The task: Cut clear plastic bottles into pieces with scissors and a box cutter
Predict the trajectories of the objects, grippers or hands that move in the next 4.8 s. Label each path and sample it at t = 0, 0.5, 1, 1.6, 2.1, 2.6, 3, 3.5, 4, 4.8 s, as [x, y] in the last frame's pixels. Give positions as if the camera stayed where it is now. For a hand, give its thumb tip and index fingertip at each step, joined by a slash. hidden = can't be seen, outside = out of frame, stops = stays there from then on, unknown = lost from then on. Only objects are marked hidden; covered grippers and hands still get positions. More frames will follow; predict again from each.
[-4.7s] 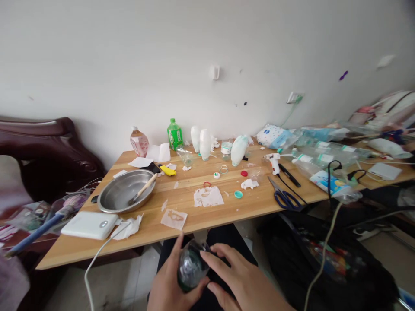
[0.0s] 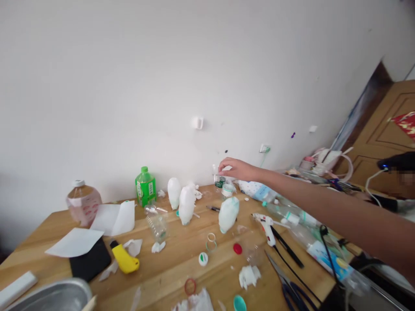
small clear bottle neck piece: [220, 171] outside outside outside outside outside outside outside outside outside
blue-handled scissors: [287, 286] [287, 286] [287, 286] [285, 273] [284, 274] [300, 280] [306, 278] [302, 289] [297, 288] [309, 307]

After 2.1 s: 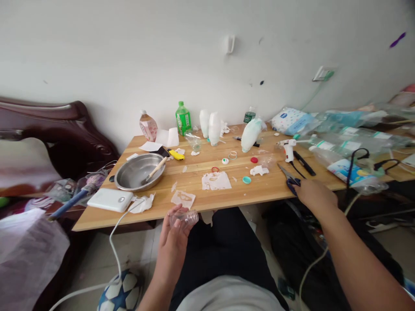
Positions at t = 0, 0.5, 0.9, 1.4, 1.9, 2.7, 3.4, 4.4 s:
small clear bottle neck piece: [184, 219] [184, 212] [187, 215] [187, 199] [189, 200] [204, 219] [208, 152] hidden
blue-handled scissors: [290, 181] [303, 181] [306, 176] [300, 182] [295, 181] [298, 185] stops
left hand: [178, 216]/[179, 206] [183, 217]/[177, 204] [188, 219]/[180, 202] [189, 204]/[182, 187] [191, 204]/[180, 186] [203, 224]/[201, 208] [201, 228]/[207, 222] [203, 230]/[212, 225]
right hand: [293, 183]/[299, 190] [304, 186]/[311, 191] [307, 183]/[315, 182] [303, 184]/[309, 187] [299, 182]/[303, 189] [210, 231]/[200, 212] [198, 142]/[203, 141] [191, 150]/[196, 143]

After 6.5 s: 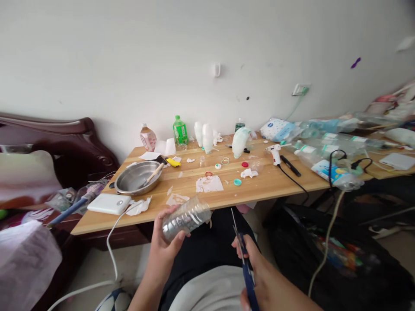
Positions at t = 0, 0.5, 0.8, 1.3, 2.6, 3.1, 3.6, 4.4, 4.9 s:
ribbed clear bottle body: [186, 219] [194, 226] [196, 227] [197, 230] [194, 238] [194, 241] [195, 245] stops
blue-handled scissors: [265, 224] [237, 251] [239, 253] [238, 256] [238, 266] [238, 268] [240, 269] stops
left hand: [182, 229]/[172, 212] [193, 229]/[181, 218] [198, 228]/[186, 220] [198, 230]/[186, 222] [199, 245]/[182, 230] [200, 249]/[181, 234] [201, 253]/[182, 240] [191, 255]/[177, 226] [186, 250]/[185, 235]

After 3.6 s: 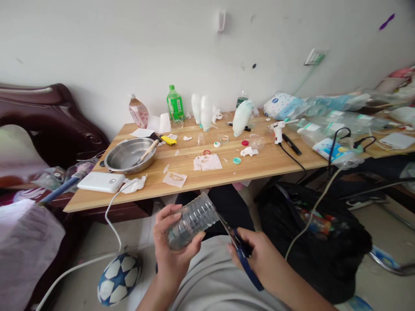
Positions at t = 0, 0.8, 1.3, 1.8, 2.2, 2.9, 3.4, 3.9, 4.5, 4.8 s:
ribbed clear bottle body: [193, 221] [193, 221] [195, 223] [192, 224] [191, 223] [193, 226] [194, 228] stops
blue-handled scissors: [236, 239] [239, 240] [237, 240] [238, 247] [238, 245] [238, 246] [239, 248] stops
left hand: [199, 228]/[179, 217] [189, 231]/[173, 204] [184, 227]/[182, 212] [195, 231]/[179, 218] [195, 230]/[178, 217] [197, 234]/[182, 222] [199, 238]/[184, 228] [199, 243]/[186, 238] [200, 245]/[193, 249] [199, 247]/[192, 247]
right hand: [229, 246]/[238, 255] [232, 246]/[238, 249] [240, 253]/[238, 251] [234, 260]/[236, 258] [237, 258]/[239, 259] [237, 259]/[240, 262] [236, 258]/[239, 264] [236, 260]/[238, 263] stops

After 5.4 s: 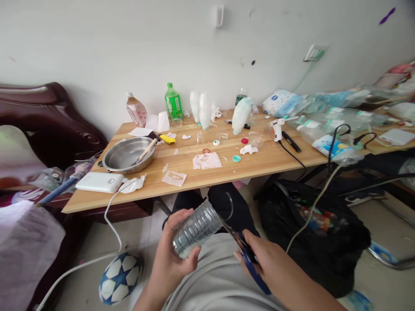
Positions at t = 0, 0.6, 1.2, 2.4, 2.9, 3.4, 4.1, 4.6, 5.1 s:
blue-handled scissors: [241, 244] [238, 246] [236, 242] [237, 243] [238, 246] [239, 249] [238, 245] [238, 244] [250, 228]
left hand: [198, 244]/[187, 218] [190, 234]/[186, 218] [192, 231]/[185, 219] [198, 241]/[190, 230] [199, 242]/[192, 236] [198, 244]/[195, 242] [188, 249]/[168, 212] [194, 237]/[182, 219] [198, 241]/[185, 220]
right hand: [239, 253]/[240, 251] [234, 254]/[237, 253] [241, 258]/[240, 257] [232, 257]/[234, 257] [232, 259]/[234, 260] [232, 260]/[234, 261] [233, 248]/[237, 253] [236, 254]/[237, 254] [242, 235]/[245, 243]

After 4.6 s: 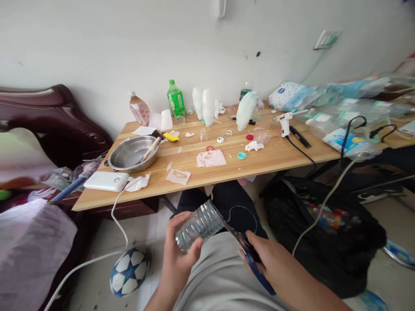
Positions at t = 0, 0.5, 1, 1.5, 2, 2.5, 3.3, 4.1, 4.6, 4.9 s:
blue-handled scissors: [244, 243] [257, 227] [246, 241] [244, 243] [248, 237] [242, 249] [246, 242] [259, 261] [253, 256] [250, 252]
left hand: [199, 236]/[187, 217] [203, 239]/[190, 218] [205, 242]/[195, 226] [201, 238]/[198, 227] [208, 242]/[188, 216] [202, 239]/[182, 216] [207, 245]/[189, 224] [203, 242]/[187, 219] [200, 237]/[183, 217] [204, 239]/[186, 219]
right hand: [242, 252]/[243, 253] [248, 234]/[251, 242] [239, 255]/[243, 250] [237, 251]/[243, 260] [236, 243]/[246, 261] [237, 268]/[233, 254] [234, 251]/[243, 260] [259, 274]/[256, 280] unknown

